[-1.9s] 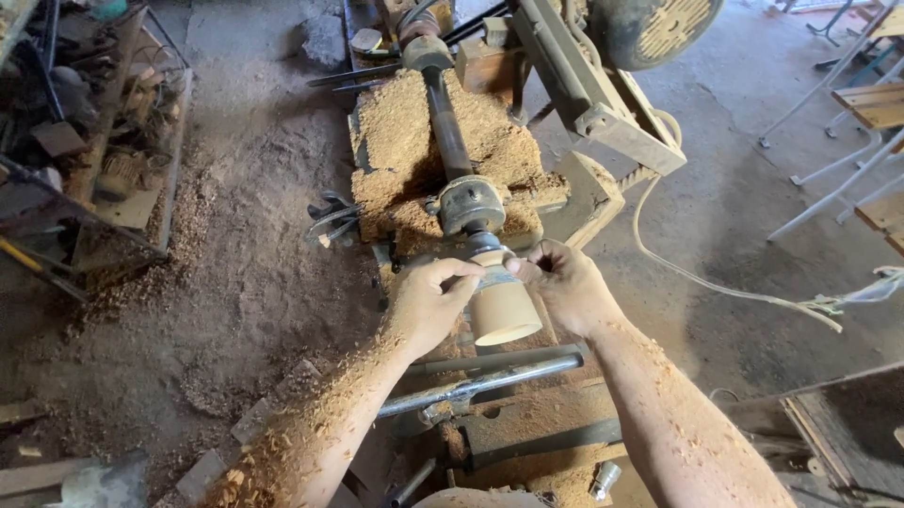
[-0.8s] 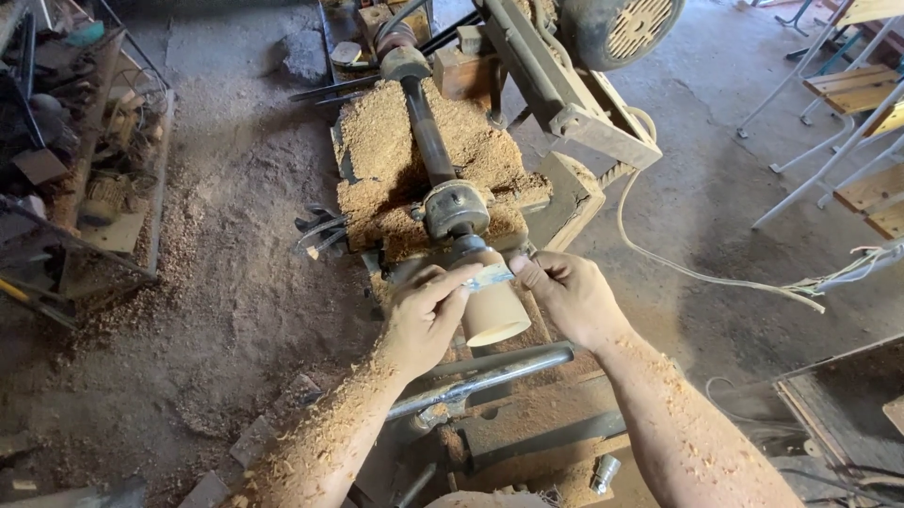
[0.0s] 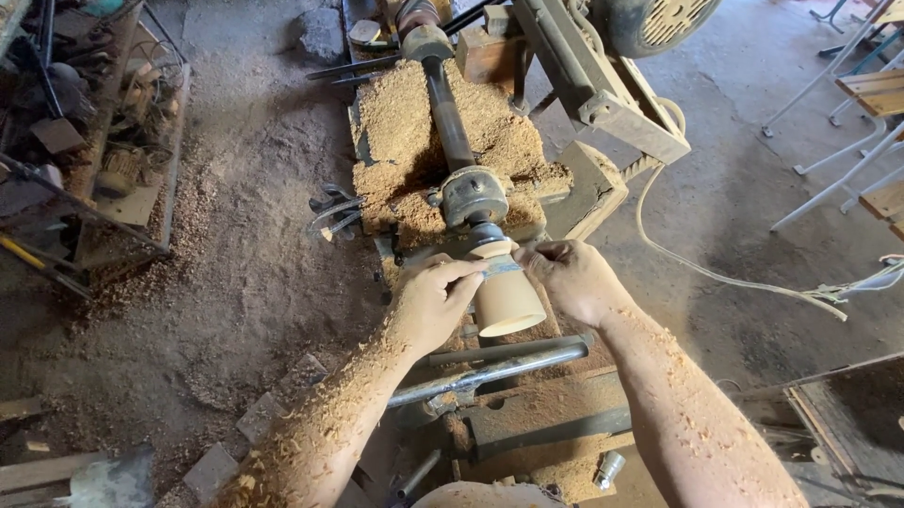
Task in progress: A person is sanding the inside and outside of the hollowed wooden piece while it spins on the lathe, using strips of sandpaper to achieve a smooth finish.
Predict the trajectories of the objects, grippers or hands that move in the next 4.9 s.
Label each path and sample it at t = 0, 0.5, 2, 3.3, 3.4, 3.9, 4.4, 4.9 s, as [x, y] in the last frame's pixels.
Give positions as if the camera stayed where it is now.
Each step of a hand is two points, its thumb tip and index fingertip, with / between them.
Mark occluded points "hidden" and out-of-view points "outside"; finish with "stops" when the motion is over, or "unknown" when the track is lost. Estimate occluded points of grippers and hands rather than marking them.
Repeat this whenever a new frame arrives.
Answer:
blue-gray sandpaper strip: [500, 265] [502, 273] [497, 261] [494, 239] [494, 243] [489, 246] [487, 245] [501, 259]
left hand: [474, 272]/[484, 265] [478, 284]/[484, 280] [472, 271]/[480, 262] [466, 247]/[470, 235] [467, 246]/[469, 234] [463, 251]/[473, 240] [463, 250]/[471, 242] [473, 267]/[485, 262]
right hand: [518, 253]/[530, 287] [523, 256]/[537, 292] [509, 251]/[515, 274] [520, 232]/[536, 258] [514, 237]/[525, 259] [512, 238]/[512, 255] [507, 236]/[508, 250] [521, 245]/[536, 275]

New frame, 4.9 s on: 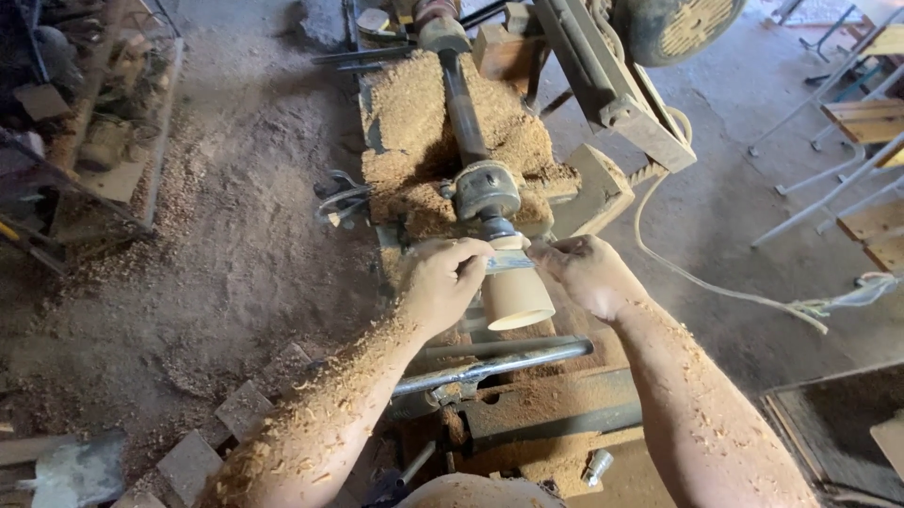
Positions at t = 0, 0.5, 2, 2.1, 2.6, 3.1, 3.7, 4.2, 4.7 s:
blue-gray sandpaper strip: [510, 260] [510, 268] [521, 289] [519, 286] [519, 277] [528, 292] [522, 272] [528, 282] [527, 300]
left hand: [482, 266]/[494, 262] [484, 271]/[491, 265] [494, 293]/[504, 288] [495, 293]/[504, 288] [497, 282]/[507, 274] [500, 298]/[511, 293] [496, 274]/[502, 268] [502, 281]/[512, 277] [502, 304]/[510, 297]
right hand: [531, 247]/[543, 277] [526, 256]/[554, 290] [544, 274]/[545, 299] [545, 274]/[544, 297] [547, 273]/[538, 287] [552, 274]/[551, 311] [542, 258]/[537, 279] [556, 271]/[550, 291] [558, 286]/[556, 321]

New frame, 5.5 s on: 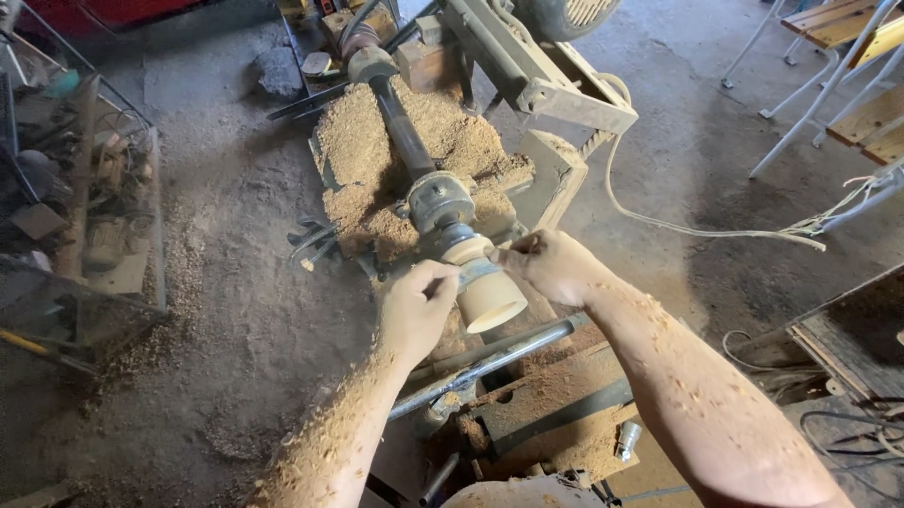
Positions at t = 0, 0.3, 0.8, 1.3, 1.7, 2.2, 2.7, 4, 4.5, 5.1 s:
blue-gray sandpaper strip: [477, 270] [466, 263] [530, 316] [514, 296] [514, 296] [510, 296] [508, 299] [505, 299] [507, 299] [520, 302]
left hand: [450, 276]/[458, 268] [441, 267]/[449, 261] [551, 419]/[541, 368] [525, 449]/[559, 436] [509, 455]/[551, 446] [506, 452]/[545, 447] [427, 364]/[438, 352] [409, 350]/[428, 337] stops
right hand: [499, 259]/[511, 282] [489, 249]/[488, 262] [545, 328]/[539, 337] [519, 301]/[544, 314] [507, 296]/[532, 298] [503, 295]/[529, 303] [503, 299]/[527, 309] [503, 297]/[527, 304] [498, 296]/[529, 309] [518, 311]/[543, 313]

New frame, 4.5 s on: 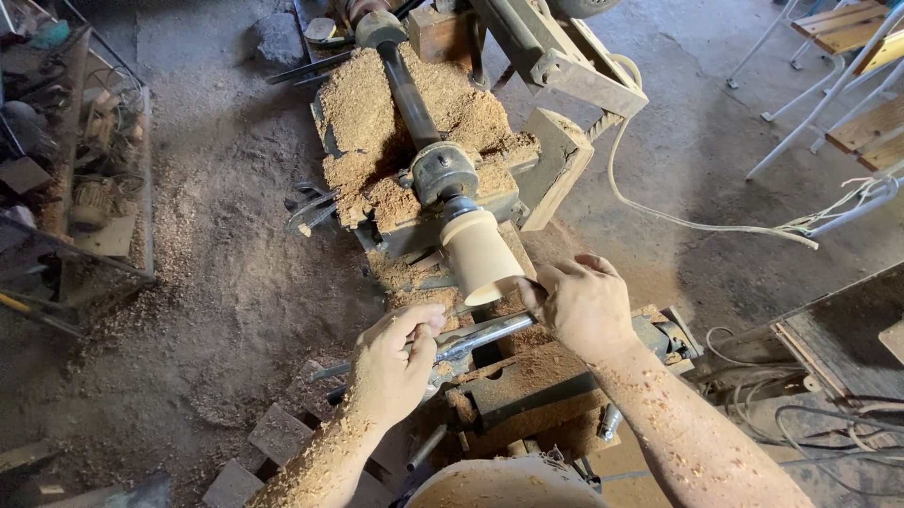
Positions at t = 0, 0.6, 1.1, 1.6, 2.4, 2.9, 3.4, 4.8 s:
blue-gray sandpaper strip: [524, 281] [541, 284] [505, 322] [500, 300] [474, 229] [477, 228] [468, 226] [593, 326]
left hand: [424, 326]/[443, 316] [431, 329]/[448, 320] [502, 361]/[503, 365] [478, 326]/[485, 336] [445, 243]/[449, 234] [441, 230]/[448, 220] [441, 233]/[447, 224] [421, 273]/[414, 264]
right hand: [515, 277]/[545, 292] [539, 292]/[563, 296] [511, 331]/[505, 323] [516, 299]/[518, 306] [494, 227]/[514, 218] [497, 209]/[513, 237] [484, 213]/[512, 225] [584, 322]/[591, 304]

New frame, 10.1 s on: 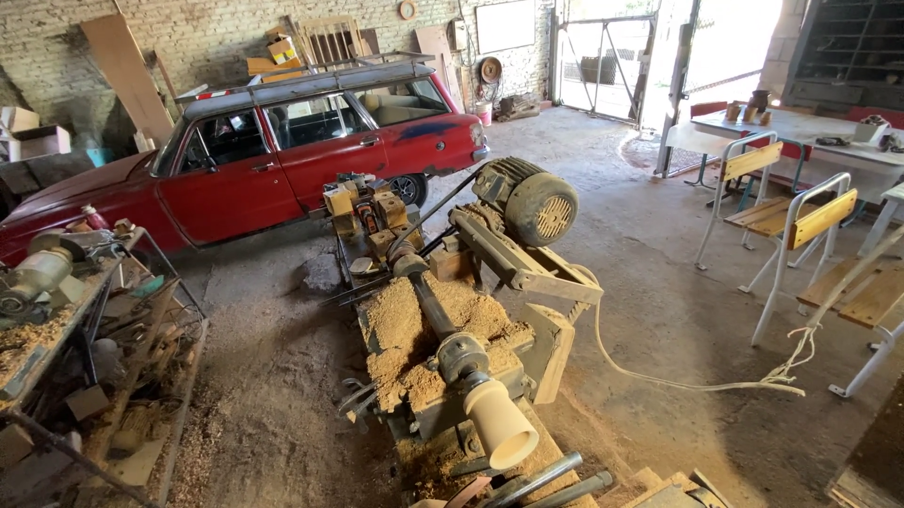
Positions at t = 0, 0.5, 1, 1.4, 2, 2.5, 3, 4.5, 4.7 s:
reddish sandpaper strip: hidden hidden [450, 412] [481, 421] [489, 384] [482, 376] [472, 370] stops

